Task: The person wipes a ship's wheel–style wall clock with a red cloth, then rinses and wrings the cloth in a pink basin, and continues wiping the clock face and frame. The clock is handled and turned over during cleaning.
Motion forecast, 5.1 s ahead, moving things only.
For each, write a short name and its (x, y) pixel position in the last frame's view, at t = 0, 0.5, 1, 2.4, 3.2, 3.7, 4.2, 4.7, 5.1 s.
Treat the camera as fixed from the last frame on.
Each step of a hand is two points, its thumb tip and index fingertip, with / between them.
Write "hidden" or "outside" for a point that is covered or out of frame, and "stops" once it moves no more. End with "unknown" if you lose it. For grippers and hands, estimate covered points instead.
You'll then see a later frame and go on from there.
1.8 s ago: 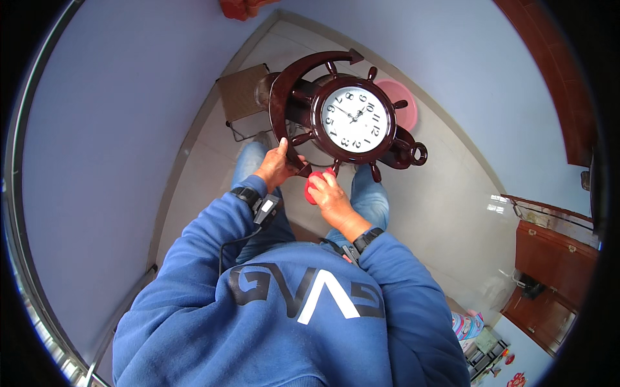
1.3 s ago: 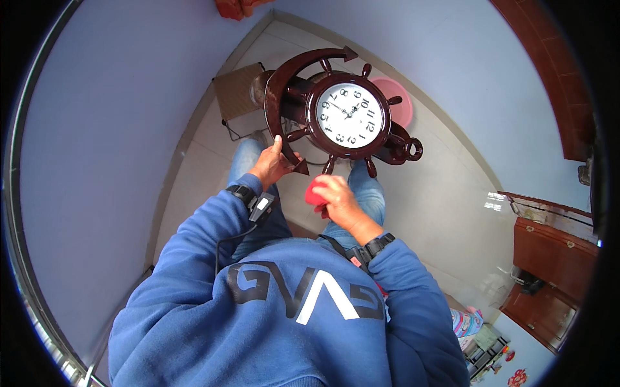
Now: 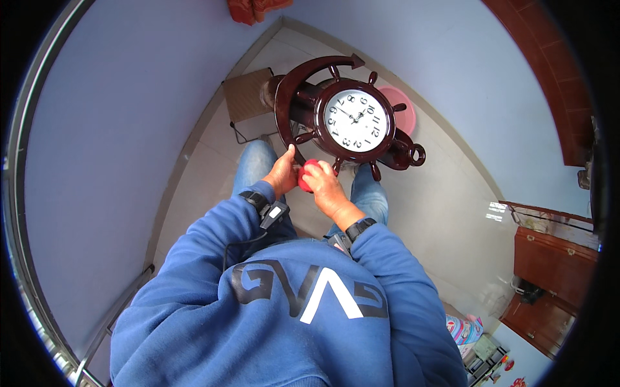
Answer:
red cloth: (310, 175) (310, 187) (336, 184) (359, 198) (386, 164) (370, 161) stops
left hand: (291, 143)/(304, 157) (296, 154)/(299, 165) (325, 172)/(328, 166) (350, 182)/(352, 186) (361, 164)/(361, 170) (358, 157)/(366, 165) (353, 167)/(351, 173) (276, 132)/(277, 130) (281, 142)/(269, 140)
right hand: (313, 185)/(305, 179) (314, 184)/(309, 171) (352, 172)/(337, 167) (372, 203)/(368, 180) (375, 171)/(392, 157) (354, 174)/(380, 153) (363, 170)/(369, 166) (360, 172)/(379, 162) (357, 171)/(375, 162)

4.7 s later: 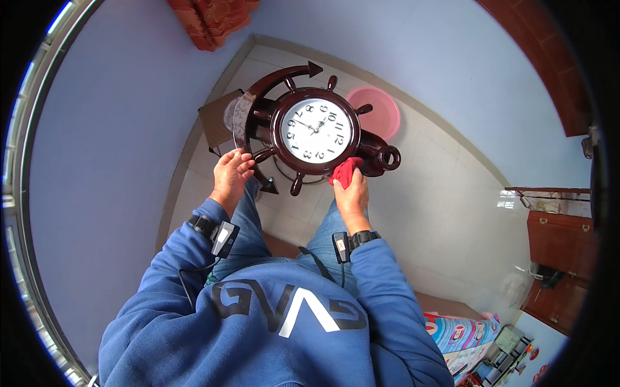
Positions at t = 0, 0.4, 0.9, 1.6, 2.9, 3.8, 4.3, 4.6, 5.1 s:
red cloth: (346, 172) (344, 172) (346, 175) (342, 181) (361, 191) (308, 165) (330, 94) (272, 118) (310, 100)
left hand: (239, 153)/(241, 151) (248, 162)/(241, 160) (258, 168)/(251, 158) (255, 170)/(251, 158) (251, 152)/(233, 141) (273, 161)/(262, 149) (253, 147)/(245, 128) (253, 146)/(242, 127) (251, 146)/(233, 131)
right hand: (335, 181)/(355, 168) (333, 180)/(351, 168) (343, 171)/(346, 171) (334, 183)/(348, 173) (358, 185)/(360, 181) (310, 163)/(310, 155) (330, 105)/(331, 91) (279, 133)/(271, 128) (317, 99)/(321, 93)

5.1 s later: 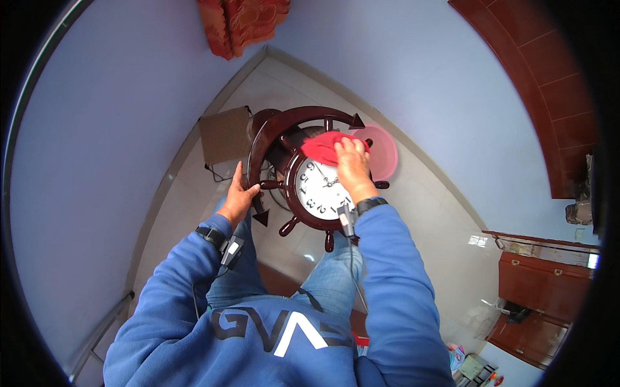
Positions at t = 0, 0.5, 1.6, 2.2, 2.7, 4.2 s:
red cloth: (329, 148) (354, 196) (356, 185) (339, 162) (298, 163) (352, 209)
right hand: (337, 150)/(341, 143) (365, 206)/(366, 192) (364, 189)/(365, 185) (341, 160)/(340, 161) (297, 163)/(296, 159) (350, 223)/(353, 208)

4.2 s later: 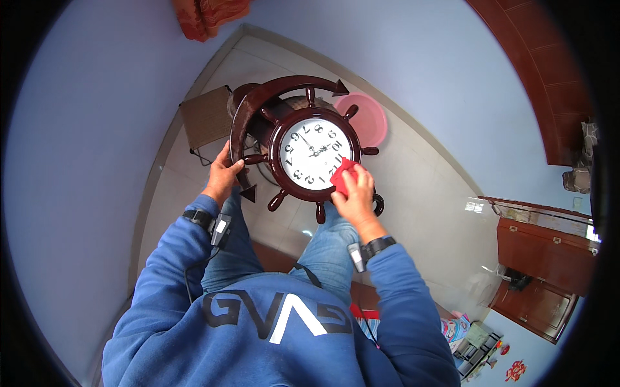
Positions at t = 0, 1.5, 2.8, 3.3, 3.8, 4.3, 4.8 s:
red cloth: (344, 176) (346, 133) (329, 115) (350, 167) (319, 117) (314, 124) (317, 117)
right hand: (343, 191)/(345, 175) (347, 138)/(347, 137) (332, 125)/(332, 121) (353, 157)/(354, 155) (319, 120)/(321, 117) (317, 128)/(316, 122) (321, 122)/(318, 116)

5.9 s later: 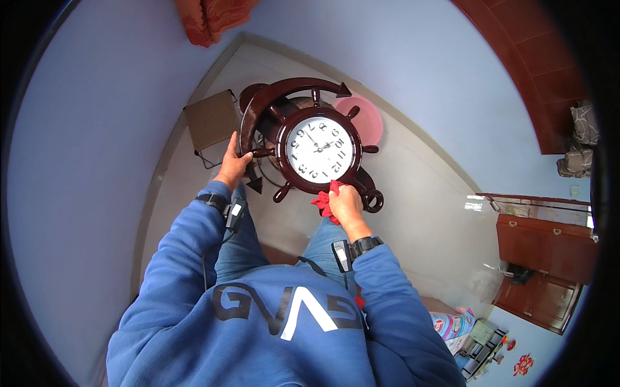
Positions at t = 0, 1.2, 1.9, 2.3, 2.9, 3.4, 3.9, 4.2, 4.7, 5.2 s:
red cloth: (328, 201) (327, 187) (281, 123) (369, 147) (309, 125) (342, 154) (288, 155) (337, 149) (322, 181) (382, 177)
left hand: (251, 154)/(235, 133) (251, 155)/(231, 135) (249, 159)/(229, 137) (249, 158)/(233, 138) (251, 158)/(241, 136) (251, 157)/(242, 136) (251, 158)/(241, 137) (251, 158)/(241, 137) (247, 154)/(227, 137) (293, 168)/(290, 124)
right hand: (329, 192)/(335, 195) (333, 192)/(333, 191) (287, 122)/(291, 123) (370, 143)/(372, 137) (309, 133)/(307, 131) (341, 160)/(340, 159) (296, 158)/(297, 157) (336, 154)/(335, 149) (324, 179)/(325, 170) (385, 176)/(387, 168)

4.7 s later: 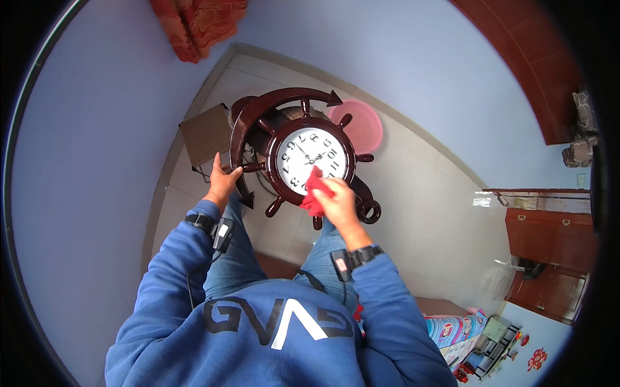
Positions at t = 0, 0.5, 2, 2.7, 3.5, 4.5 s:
red cloth: (316, 193) (380, 183) hidden (356, 187) (387, 221) (367, 212)
left hand: (241, 169)/(221, 152) (288, 181)/(281, 136) (293, 191)/(283, 136) (293, 190)/(280, 136) (286, 181)/(273, 131) (280, 197)/(279, 140)
right hand: (318, 191)/(319, 181) (382, 183)/(385, 173) (348, 178)/(350, 172) (353, 197)/(352, 192) (384, 221)/(388, 207) (368, 221)/(372, 215)

